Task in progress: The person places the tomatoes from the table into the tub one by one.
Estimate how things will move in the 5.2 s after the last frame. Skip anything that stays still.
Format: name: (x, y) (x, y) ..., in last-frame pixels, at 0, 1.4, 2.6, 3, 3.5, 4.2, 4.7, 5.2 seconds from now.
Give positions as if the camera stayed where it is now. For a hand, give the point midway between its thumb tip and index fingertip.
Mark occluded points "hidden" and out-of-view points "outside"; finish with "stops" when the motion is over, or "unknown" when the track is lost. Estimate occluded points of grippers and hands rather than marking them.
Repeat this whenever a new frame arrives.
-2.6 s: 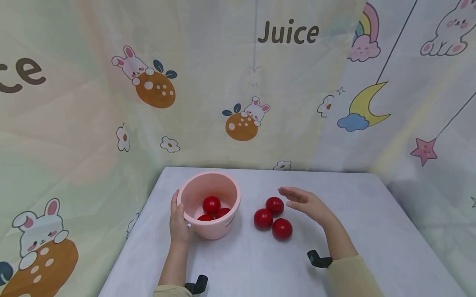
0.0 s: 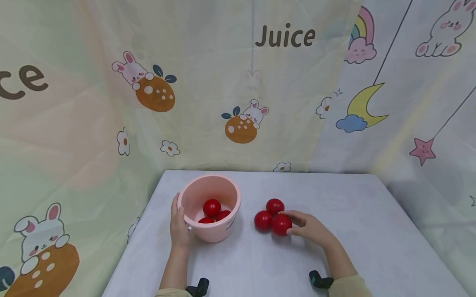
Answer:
red tomato: (281, 224) (272, 189) (241, 180) (230, 180) (222, 179) (210, 185) (205, 192) (206, 195)
right hand: (285, 223) (277, 187) (243, 178) (233, 178) (224, 177) (210, 183) (205, 191) (205, 197)

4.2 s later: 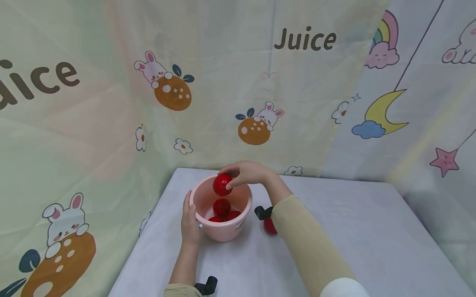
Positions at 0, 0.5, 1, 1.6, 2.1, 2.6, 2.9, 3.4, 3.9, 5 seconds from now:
red tomato: (223, 185) (218, 191) (218, 194) (209, 208) stops
right hand: (223, 183) (217, 190) (217, 196) (213, 194) (216, 187) (235, 175) (252, 171) (270, 176) (281, 184) (283, 204)

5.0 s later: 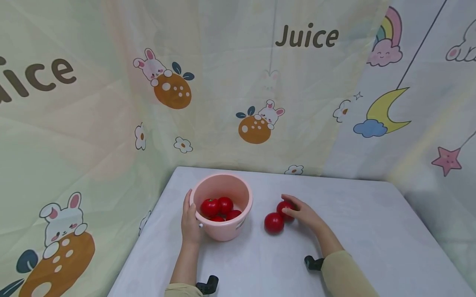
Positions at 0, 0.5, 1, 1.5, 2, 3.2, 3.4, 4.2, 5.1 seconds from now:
red tomato: (286, 210) (286, 210) (287, 209) (288, 208) (289, 205) (287, 185) (286, 181) (279, 168) (253, 164)
right hand: (284, 204) (283, 204) (284, 204) (285, 203) (286, 199) (284, 181) (284, 177) (277, 164) (250, 160)

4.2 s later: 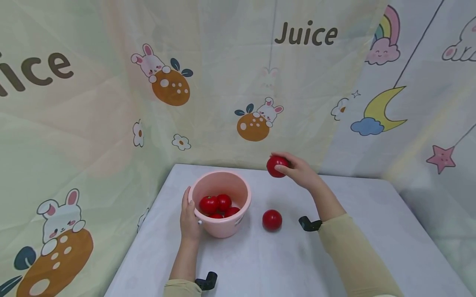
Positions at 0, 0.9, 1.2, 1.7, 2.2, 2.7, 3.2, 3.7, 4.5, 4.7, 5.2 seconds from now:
red tomato: (277, 166) (252, 162) (242, 165) (226, 178) (225, 192) (233, 198) stops
right hand: (275, 162) (248, 158) (237, 161) (219, 176) (216, 194) (214, 194) (220, 189) (248, 178) (271, 195) (271, 200) (266, 211)

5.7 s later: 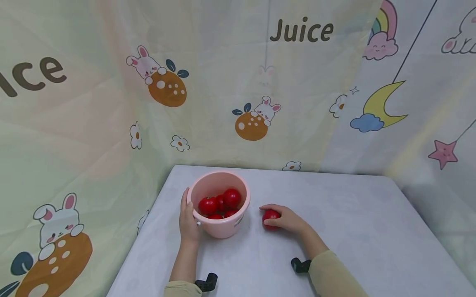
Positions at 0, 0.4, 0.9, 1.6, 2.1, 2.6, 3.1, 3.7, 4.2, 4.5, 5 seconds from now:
red tomato: (271, 219) (273, 218) (273, 216) (273, 202) (273, 191) (272, 179) (265, 172) (256, 164) (238, 167) (229, 174) (221, 184)
right hand: (263, 217) (265, 216) (266, 215) (266, 201) (265, 189) (264, 178) unknown

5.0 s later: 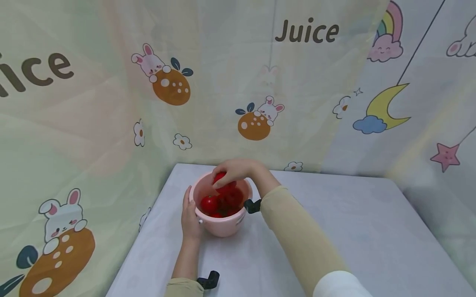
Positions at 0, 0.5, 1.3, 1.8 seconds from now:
red tomato: (224, 182) (226, 212) stops
right hand: (215, 188) (214, 190) (236, 183) (281, 186)

